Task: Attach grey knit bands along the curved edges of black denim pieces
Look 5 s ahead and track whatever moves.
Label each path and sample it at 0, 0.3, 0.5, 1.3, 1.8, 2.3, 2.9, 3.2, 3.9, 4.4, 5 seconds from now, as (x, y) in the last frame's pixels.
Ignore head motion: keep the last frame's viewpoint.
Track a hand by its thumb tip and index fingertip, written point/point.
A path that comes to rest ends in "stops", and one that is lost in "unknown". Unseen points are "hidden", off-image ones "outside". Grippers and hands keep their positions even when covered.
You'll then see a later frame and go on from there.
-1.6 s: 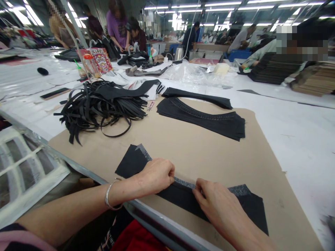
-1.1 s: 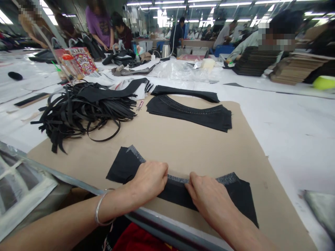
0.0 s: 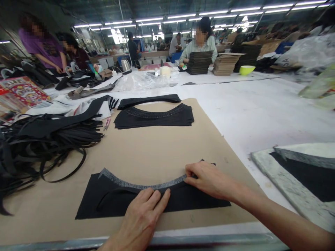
thin black fabric strip: (152, 192) (151, 192) (151, 192) (155, 191) (156, 191) (153, 192) (161, 192) (150, 194) stops
left hand: (155, 205)/(170, 190) (157, 204)/(173, 189) (158, 203)/(175, 189) (161, 201)/(176, 189) (162, 200)/(176, 189) (164, 204)/(175, 189) (164, 209)/(170, 187) (147, 211)/(154, 203) (117, 188)/(118, 184) (117, 187)/(117, 186) (119, 187)/(116, 183)
right hand: (188, 178)/(192, 182) (188, 177)/(193, 182) (186, 177)/(193, 180) (204, 167)/(206, 170) (203, 167)/(206, 164) (204, 163)/(205, 163) (203, 177)/(200, 172) (159, 199)/(147, 197) (158, 198)/(140, 195) (159, 198)/(139, 195) (134, 205)/(116, 195)

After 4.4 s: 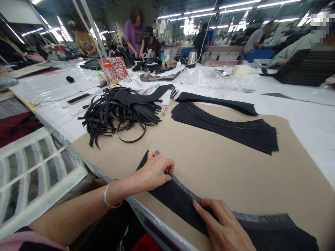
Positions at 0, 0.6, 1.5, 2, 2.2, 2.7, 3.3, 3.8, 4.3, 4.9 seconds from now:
thin black fabric strip: (204, 206) (203, 207) (198, 202) (192, 199) (191, 198) (192, 199) (192, 200) (189, 197) (179, 192) (172, 190)
left hand: (170, 177)/(171, 176) (170, 178)/(169, 172) (162, 164)/(162, 160) (156, 159)/(160, 156) (156, 157)/(160, 155) (155, 157)/(158, 153) (150, 160)/(158, 161) (151, 152)/(156, 153) (150, 157)/(155, 156) (149, 157)/(153, 157)
right hand: (214, 221)/(192, 201) (184, 207)/(169, 184) (183, 203)/(170, 181) (170, 189)/(162, 169) (170, 189)/(162, 169) (170, 189)/(161, 169) (170, 184)/(161, 170) (161, 168)/(158, 166) (160, 162)/(158, 163) (156, 161)/(158, 167)

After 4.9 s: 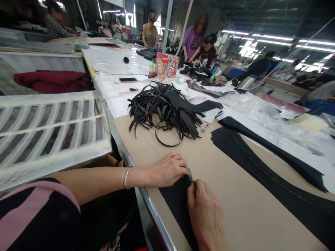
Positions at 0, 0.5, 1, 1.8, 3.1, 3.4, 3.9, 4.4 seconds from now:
black curved denim piece with grey edge: (199, 241) (199, 241) (199, 241) (209, 248) (206, 245) (207, 247) (206, 242) (206, 241)
thin black fabric strip: (207, 234) (209, 232) (217, 240) outside outside outside (229, 247) hidden
left hand: (185, 174)/(188, 177) (185, 174)/(188, 177) (183, 169)/(192, 175) (193, 174)/(208, 178) (194, 174)/(203, 188) (190, 172)/(201, 183) (186, 179)/(197, 183) (184, 178)/(196, 182)
right hand: (192, 184)/(191, 191) (195, 196)/(190, 186) (201, 207)/(191, 187) (201, 193)/(206, 179) (206, 205)/(195, 188) (206, 207)/(196, 186) (205, 201)/(194, 181) (205, 195)/(192, 177)

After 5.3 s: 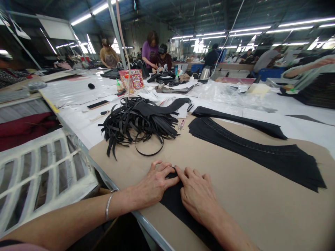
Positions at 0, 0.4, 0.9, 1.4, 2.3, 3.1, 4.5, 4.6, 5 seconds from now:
black curved denim piece with grey edge: (215, 234) (222, 245) outside outside outside outside outside outside outside
thin black fabric strip: hidden hidden (240, 246) outside outside outside hidden hidden hidden
left hand: (170, 183)/(182, 179) (169, 182)/(183, 181) (181, 179)/(191, 181) (183, 187)/(195, 195) (183, 199)/(199, 205) (202, 221)/(224, 226) outside outside outside
right hand: (187, 185)/(175, 168) (191, 195)/(187, 172) (193, 198)/(192, 191) (204, 206)/(200, 203) (223, 229)/(212, 227) outside outside outside outside

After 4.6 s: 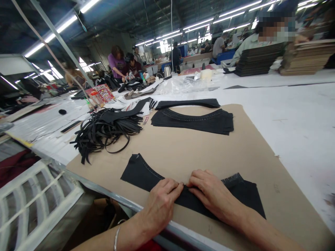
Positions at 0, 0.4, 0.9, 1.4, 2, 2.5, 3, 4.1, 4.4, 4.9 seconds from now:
black curved denim piece with grey edge: (185, 197) (184, 197) (184, 205) (186, 205) (180, 204) (178, 203) (180, 205) stops
left hand: (176, 193)/(188, 186) (164, 191)/(176, 183) (163, 190)/(175, 184) (173, 189)/(179, 188) (169, 200)/(177, 196) (171, 204)/(176, 196) (172, 204)/(176, 196) (173, 205)/(177, 196) (173, 205)/(178, 196) (169, 203)/(178, 195)
right hand: (191, 188)/(191, 193) (191, 188)/(190, 192) (192, 197)/(190, 199) (196, 198)/(192, 198) (183, 193)/(182, 196) (183, 192)/(179, 194) (181, 188)/(183, 194) (182, 188)/(183, 195) (180, 186)/(183, 194) (187, 196)/(184, 192)

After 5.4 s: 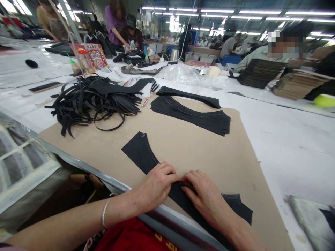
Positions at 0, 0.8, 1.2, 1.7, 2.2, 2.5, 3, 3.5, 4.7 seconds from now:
left hand: (172, 180)/(182, 182) (170, 183)/(180, 186) (168, 179)/(176, 179) (158, 169)/(169, 172) (174, 177)/(182, 183) (178, 183)/(183, 186) (175, 189)/(190, 186) (176, 193)/(192, 188) (195, 201)/(212, 201)
right hand: (185, 186)/(183, 187) (185, 187)/(183, 187) (186, 188)/(184, 187) (185, 185)/(181, 185) (187, 186)/(185, 186) (192, 189)/(188, 191) (200, 196)/(198, 200) (211, 201)/(206, 203) (226, 208)/(222, 210)

